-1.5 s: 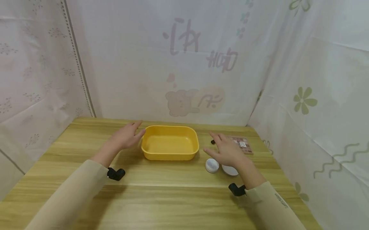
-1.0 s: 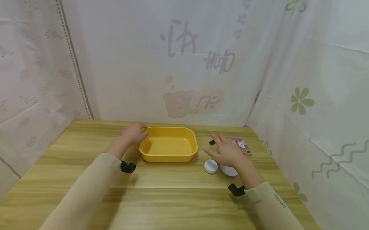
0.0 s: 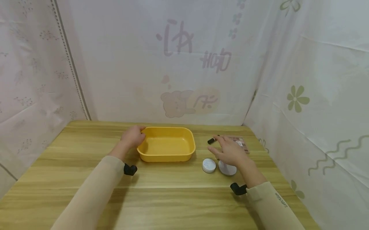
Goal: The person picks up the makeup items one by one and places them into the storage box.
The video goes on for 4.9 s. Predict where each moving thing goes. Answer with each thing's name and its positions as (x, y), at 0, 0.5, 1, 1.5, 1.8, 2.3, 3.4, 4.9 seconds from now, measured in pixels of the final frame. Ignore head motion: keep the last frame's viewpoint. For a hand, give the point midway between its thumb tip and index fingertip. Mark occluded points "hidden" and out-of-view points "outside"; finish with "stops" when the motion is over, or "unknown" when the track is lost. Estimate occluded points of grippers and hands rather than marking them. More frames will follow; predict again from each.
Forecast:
right hand: (217, 141) (219, 141) (219, 137) (228, 133) (228, 135) (223, 140) (215, 140) (218, 139)

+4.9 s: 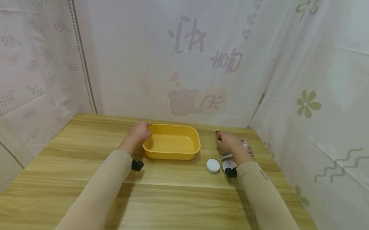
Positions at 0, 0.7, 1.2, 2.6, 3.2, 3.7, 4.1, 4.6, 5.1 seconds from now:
black lipstick tube: (219, 136) (219, 136) (219, 135) (202, 128) (191, 128) (184, 131) (175, 135) (172, 139) (164, 142)
right hand: (223, 140) (224, 139) (223, 138) (206, 132) (196, 131) (189, 135) (184, 138) (181, 138) (174, 140)

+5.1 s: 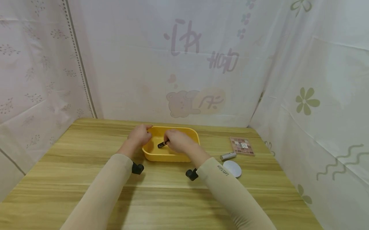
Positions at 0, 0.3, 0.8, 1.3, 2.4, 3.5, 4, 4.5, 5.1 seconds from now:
right hand: (173, 142) (172, 146) (170, 149) (171, 148) (183, 143) (204, 135) (214, 137) (223, 141) (234, 148)

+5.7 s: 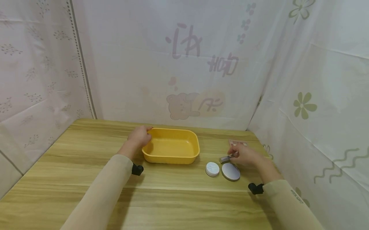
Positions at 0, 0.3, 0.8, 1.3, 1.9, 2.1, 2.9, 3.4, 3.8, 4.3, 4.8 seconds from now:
silver lipstick tube: (227, 158) (227, 158) (226, 158) (225, 157) (224, 155) (224, 155) (222, 150) (219, 146) (215, 143) (208, 140) (201, 137)
right hand: (236, 158) (236, 158) (235, 159) (233, 160) (233, 159) (233, 158) (231, 154) (228, 149) (224, 146) (218, 144) (211, 140)

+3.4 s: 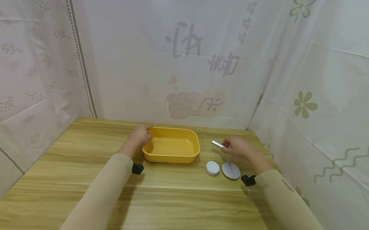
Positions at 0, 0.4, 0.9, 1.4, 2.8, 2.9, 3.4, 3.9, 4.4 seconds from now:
silver lipstick tube: (220, 145) (215, 142) (209, 139) (202, 136) (185, 139) (185, 139) (183, 144) (182, 148) (182, 152)
right hand: (228, 148) (224, 145) (218, 143) (211, 139) (195, 142) (195, 142) (193, 146) (192, 151) (191, 153)

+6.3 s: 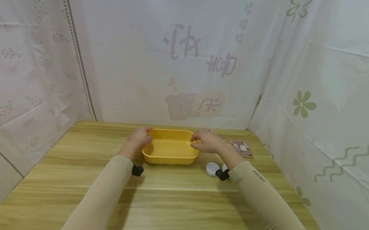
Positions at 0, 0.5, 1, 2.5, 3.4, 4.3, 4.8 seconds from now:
right hand: (198, 144) (199, 144) (205, 132) (242, 139) (248, 148) stops

